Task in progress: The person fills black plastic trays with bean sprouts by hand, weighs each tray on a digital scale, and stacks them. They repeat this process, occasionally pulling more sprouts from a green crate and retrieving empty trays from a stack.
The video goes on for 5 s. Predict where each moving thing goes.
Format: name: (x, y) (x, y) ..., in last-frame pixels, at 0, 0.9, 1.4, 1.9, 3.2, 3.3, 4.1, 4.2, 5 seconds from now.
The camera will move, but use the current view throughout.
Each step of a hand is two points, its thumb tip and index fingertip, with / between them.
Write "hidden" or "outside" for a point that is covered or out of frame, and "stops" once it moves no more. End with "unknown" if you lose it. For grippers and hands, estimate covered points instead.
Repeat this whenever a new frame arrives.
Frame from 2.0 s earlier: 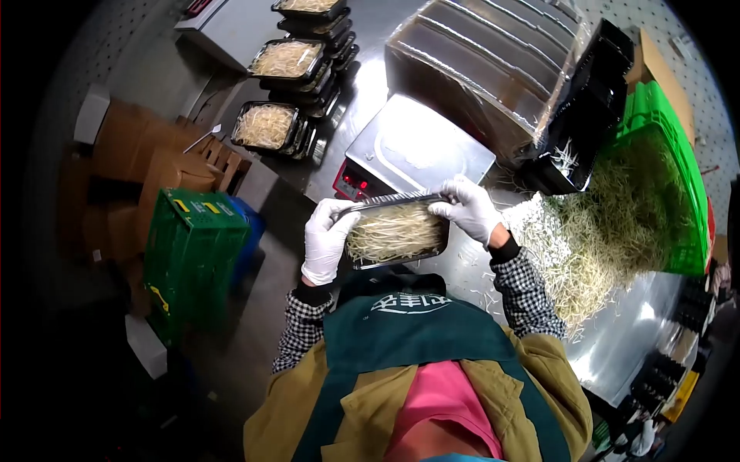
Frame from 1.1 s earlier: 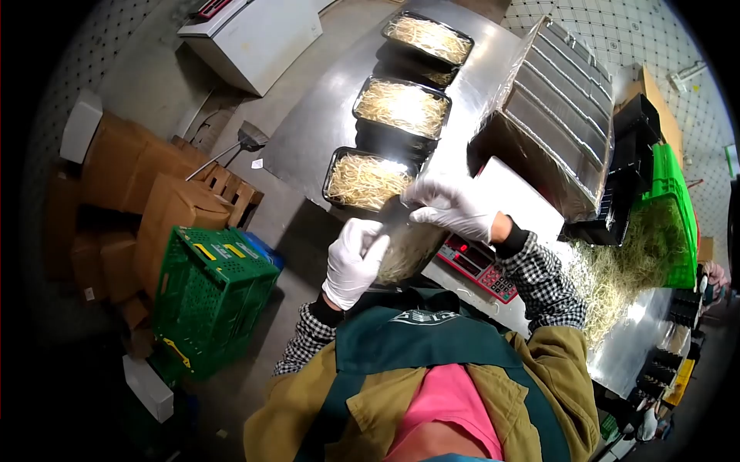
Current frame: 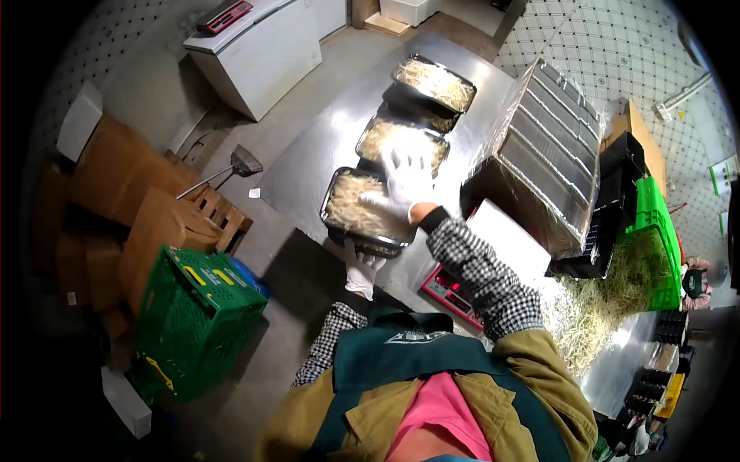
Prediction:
bunch of bean sprouts: hidden hidden hidden hidden (640, 295) (637, 293) (643, 310) (616, 324) (603, 327)
left hand: (345, 240)/(356, 236) (396, 175)/(386, 144) (394, 169)/(385, 139) (460, 188)/(450, 151) (619, 302)/(634, 280) (621, 300)/(629, 277) (628, 311)/(639, 300) (599, 324)/(613, 300) (595, 322)/(596, 308)
right hand: (365, 197)/(389, 148) (411, 106)/(421, 83) (410, 91)/(423, 69) (537, 310)/(563, 303) (637, 302)/(655, 292) (636, 302)/(652, 288) (639, 322)/(649, 307) (617, 341)/(628, 320) (607, 339)/(613, 327)

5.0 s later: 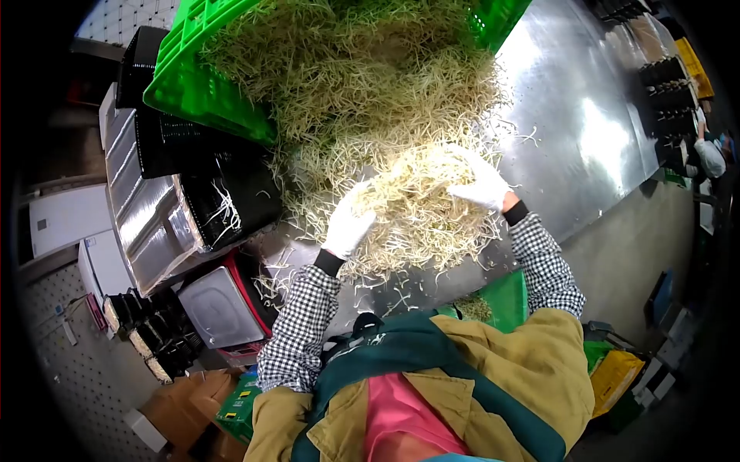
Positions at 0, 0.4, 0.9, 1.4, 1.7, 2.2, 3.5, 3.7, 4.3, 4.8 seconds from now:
bunch of bean sprouts: (414, 185) (400, 170) (389, 170) (378, 183) (393, 201) (382, 204) (359, 232) (360, 226) (337, 242) (339, 238)
left hand: (374, 213)/(364, 181) (396, 191)/(381, 169) (387, 174)/(382, 161) (364, 176)/(379, 171) (347, 204)/(348, 200) (374, 202)/(385, 195) (341, 227)/(357, 193) (330, 236)/(326, 205) (344, 253)/(348, 247) (191, 214)/(184, 209)
right hand: (449, 189)/(453, 146) (407, 182)/(410, 153) (393, 166)/(399, 146) (377, 175)/(383, 155) (467, 176)/(487, 165) (387, 207)/(396, 188) (375, 247)/(370, 208) (390, 239)/(385, 200) (341, 265)/(344, 230) (349, 261)/(345, 211)

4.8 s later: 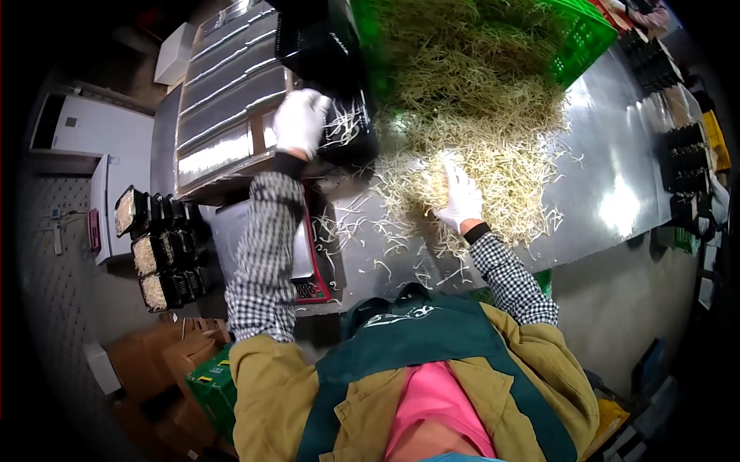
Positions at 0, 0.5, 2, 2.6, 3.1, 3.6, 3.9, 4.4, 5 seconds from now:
black plastic tray: (314, 49) (312, 57) (264, 257) (258, 255) (258, 254) (265, 249) stops
bunch of bean sprouts: (436, 185) (444, 181) (260, 264) (259, 260) (260, 258) (266, 249) stops
left hand: (330, 100)/(319, 97) (299, 77)/(293, 71) (252, 278)/(249, 252) (261, 282)/(243, 246) (263, 281)/(240, 244) (259, 282)/(246, 244) (385, 268)/(377, 216) (399, 194)/(399, 177) (405, 209)/(390, 174)
right hand: (436, 210)/(450, 163) (442, 202)/(448, 157) (262, 265)/(234, 252) (264, 269)/(235, 256) (278, 262)/(250, 240) (361, 254)/(372, 221) (444, 254)/(474, 218) (439, 183)/(432, 161) (430, 192)/(418, 153)

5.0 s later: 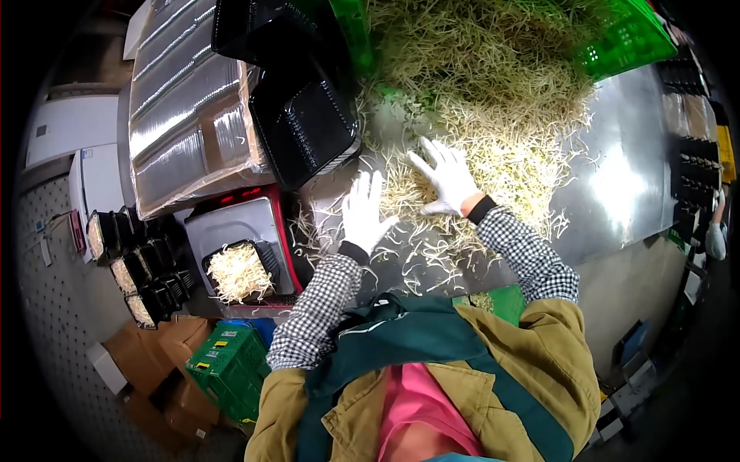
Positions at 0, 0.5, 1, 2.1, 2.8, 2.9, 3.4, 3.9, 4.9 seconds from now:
left hand: (394, 216)/(376, 175) (391, 234)/(386, 219) (368, 228)/(375, 205) (298, 342)/(301, 340) (243, 294)/(209, 267) (244, 288)/(216, 268) (248, 282)/(225, 260) (213, 301)/(200, 286) (236, 304)/(202, 268)
right hand: (424, 199)/(412, 153) (398, 233)/(414, 178) (406, 242)/(403, 216) (404, 237)/(412, 215) (243, 288)/(217, 260) (248, 286)/(226, 262) (270, 285)/(256, 245) (239, 281)/(233, 270) (259, 295)/(220, 262)

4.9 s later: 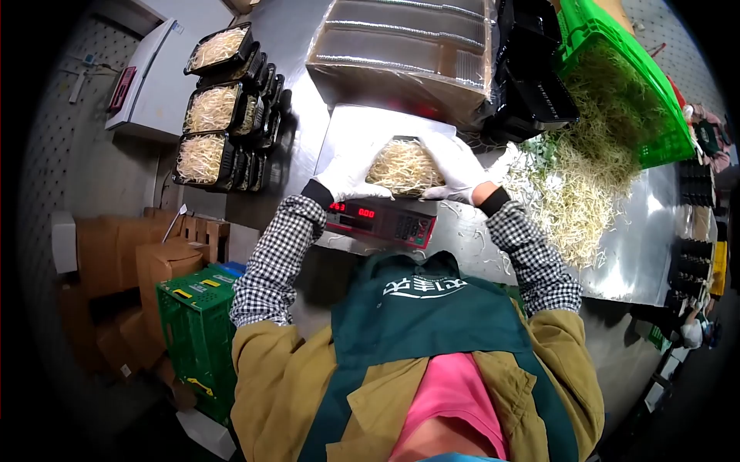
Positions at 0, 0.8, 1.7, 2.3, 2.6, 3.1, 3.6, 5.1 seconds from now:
left hand: (386, 192)/(389, 133) (426, 169)/(432, 137) (424, 173)/(427, 142) (383, 169)/(393, 134) (369, 184)/(370, 131) (407, 181)/(406, 139) (411, 178)/(417, 146) (418, 184)/(423, 149)
right hand: (428, 192)/(423, 136) (442, 192)/(446, 138) (440, 176)/(433, 155) (508, 191)/(517, 166) (435, 194)/(434, 141) (427, 180)/(422, 143) (485, 175)/(484, 152) (447, 164)/(445, 158)

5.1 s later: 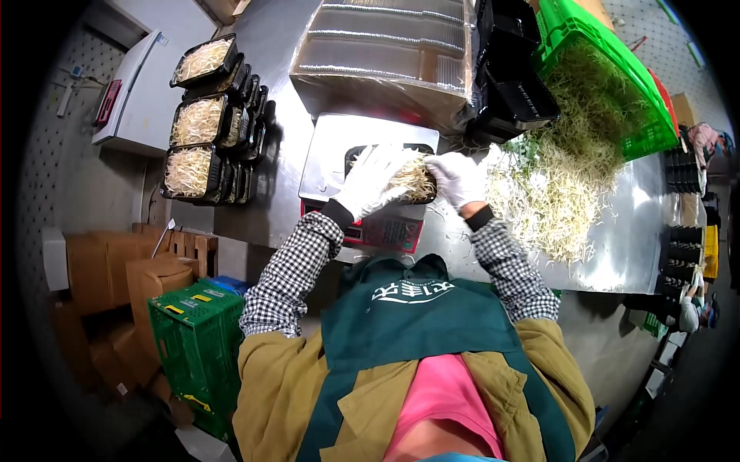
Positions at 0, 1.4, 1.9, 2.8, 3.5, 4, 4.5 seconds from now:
black plastic tray: (391, 173) (391, 173) (391, 173) (393, 180) (186, 111) (195, 106) (195, 106)
clear plastic lid: hidden hidden (395, 171) (393, 179) (186, 110) (194, 105) (194, 105)
bunch of bean sprouts: (395, 173) (395, 173) (395, 173) (393, 180) (186, 111) (196, 106) (196, 106)
left hand: (403, 189)/(407, 154) (303, 179)/(291, 159) (376, 148)/(382, 140) (359, 188)/(353, 185) (163, 108)/(152, 100) (194, 97)/(183, 103) (185, 98)/(181, 94)
right hand: (432, 168)/(429, 162) (465, 31)/(469, 15) (438, 143)/(440, 133) (430, 185)/(437, 181) (193, 119)/(207, 116) (209, 121)/(212, 123) (483, 191)/(495, 186)

